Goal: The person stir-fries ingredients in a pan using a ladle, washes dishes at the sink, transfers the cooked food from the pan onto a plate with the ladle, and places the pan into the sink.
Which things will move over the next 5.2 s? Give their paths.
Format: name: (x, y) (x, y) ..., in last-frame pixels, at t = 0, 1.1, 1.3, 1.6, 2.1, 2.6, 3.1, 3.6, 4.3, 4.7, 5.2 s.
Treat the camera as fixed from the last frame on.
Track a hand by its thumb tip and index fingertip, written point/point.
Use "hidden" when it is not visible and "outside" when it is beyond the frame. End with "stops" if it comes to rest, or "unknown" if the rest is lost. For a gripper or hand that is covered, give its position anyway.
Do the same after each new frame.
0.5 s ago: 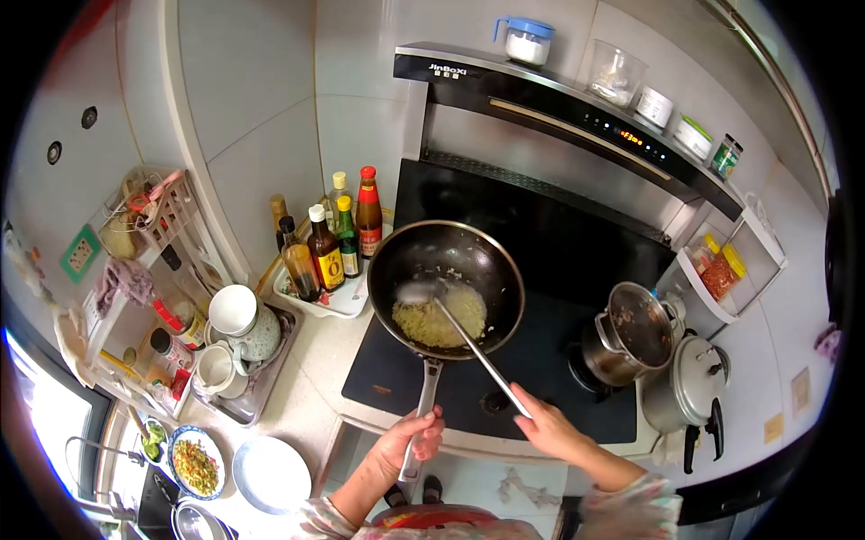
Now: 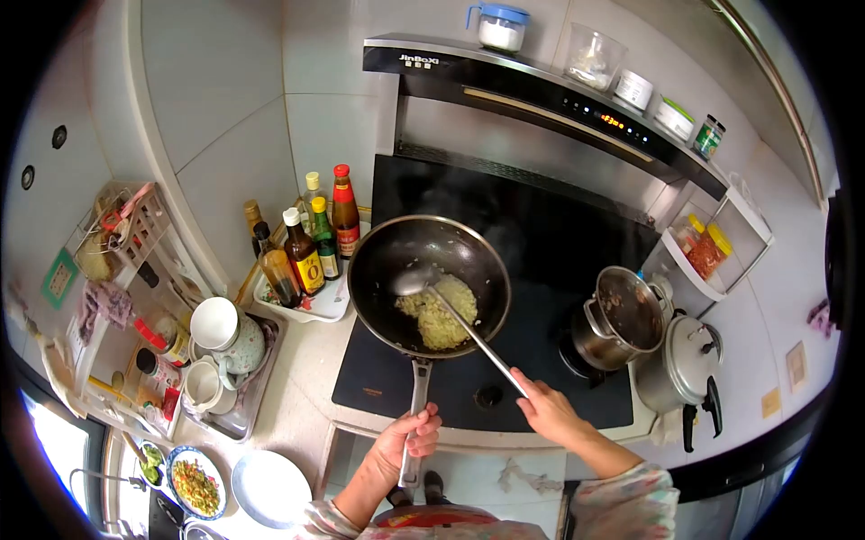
black wok with steel handle: (428, 288) (446, 363) (404, 410) (316, 491) outside outside outside outside outside stops
long steel ladle: (457, 321) (534, 372) (527, 405) (461, 539) outside (341, 515) outside outside (322, 537) (300, 537) (328, 534)
chopped yellow stir-fried food: (443, 312) (443, 374) (403, 407) (314, 485) (255, 529) (270, 481) (281, 480) stops
left hand: (423, 415)/(429, 412) (495, 506)/(484, 496) (489, 537)/(474, 530) outside outside outside outside outside stops
right hand: (527, 405)/(522, 371) (599, 435)/(585, 409) (593, 450)/(573, 426) (562, 523)/(524, 522) outside (451, 530)/(415, 510) outside (411, 528)/(376, 538) (434, 506)/(403, 518) (414, 517)/(381, 525) (445, 502)/(414, 514)

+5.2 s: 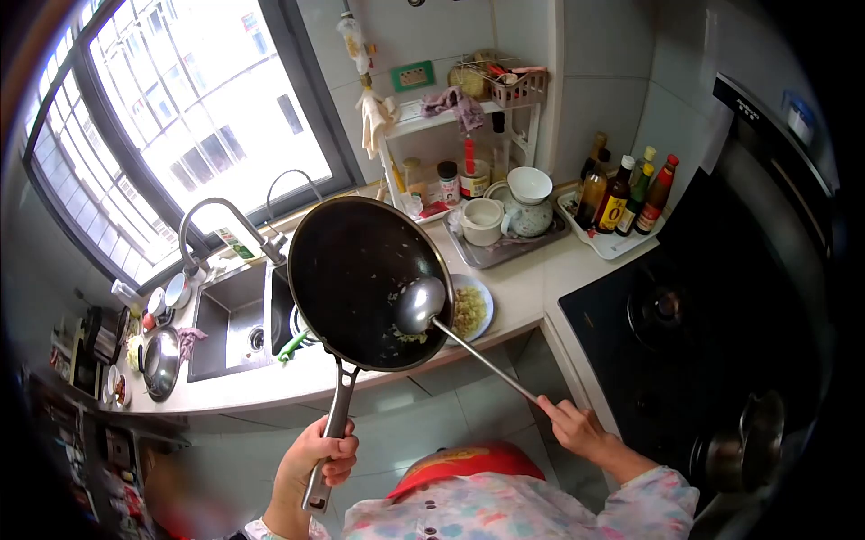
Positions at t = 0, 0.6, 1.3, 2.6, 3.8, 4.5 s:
black wok with steel handle: (369, 283) (385, 271) (398, 264) (277, 324) (199, 318) (202, 320)
long steel ladle: (473, 352) (506, 344) (500, 335) (441, 323) (217, 317) (209, 321)
left hand: (346, 447)/(343, 433) (355, 436)/(347, 422) (370, 435)/(354, 425) (307, 463)/(306, 456) (200, 376)/(205, 372) (204, 345)/(205, 348)
right hand: (558, 420)/(540, 399) (589, 402)/(571, 386) (575, 402)/(562, 383) (532, 418)/(519, 392) (286, 235)/(293, 231) (255, 348)/(256, 335)

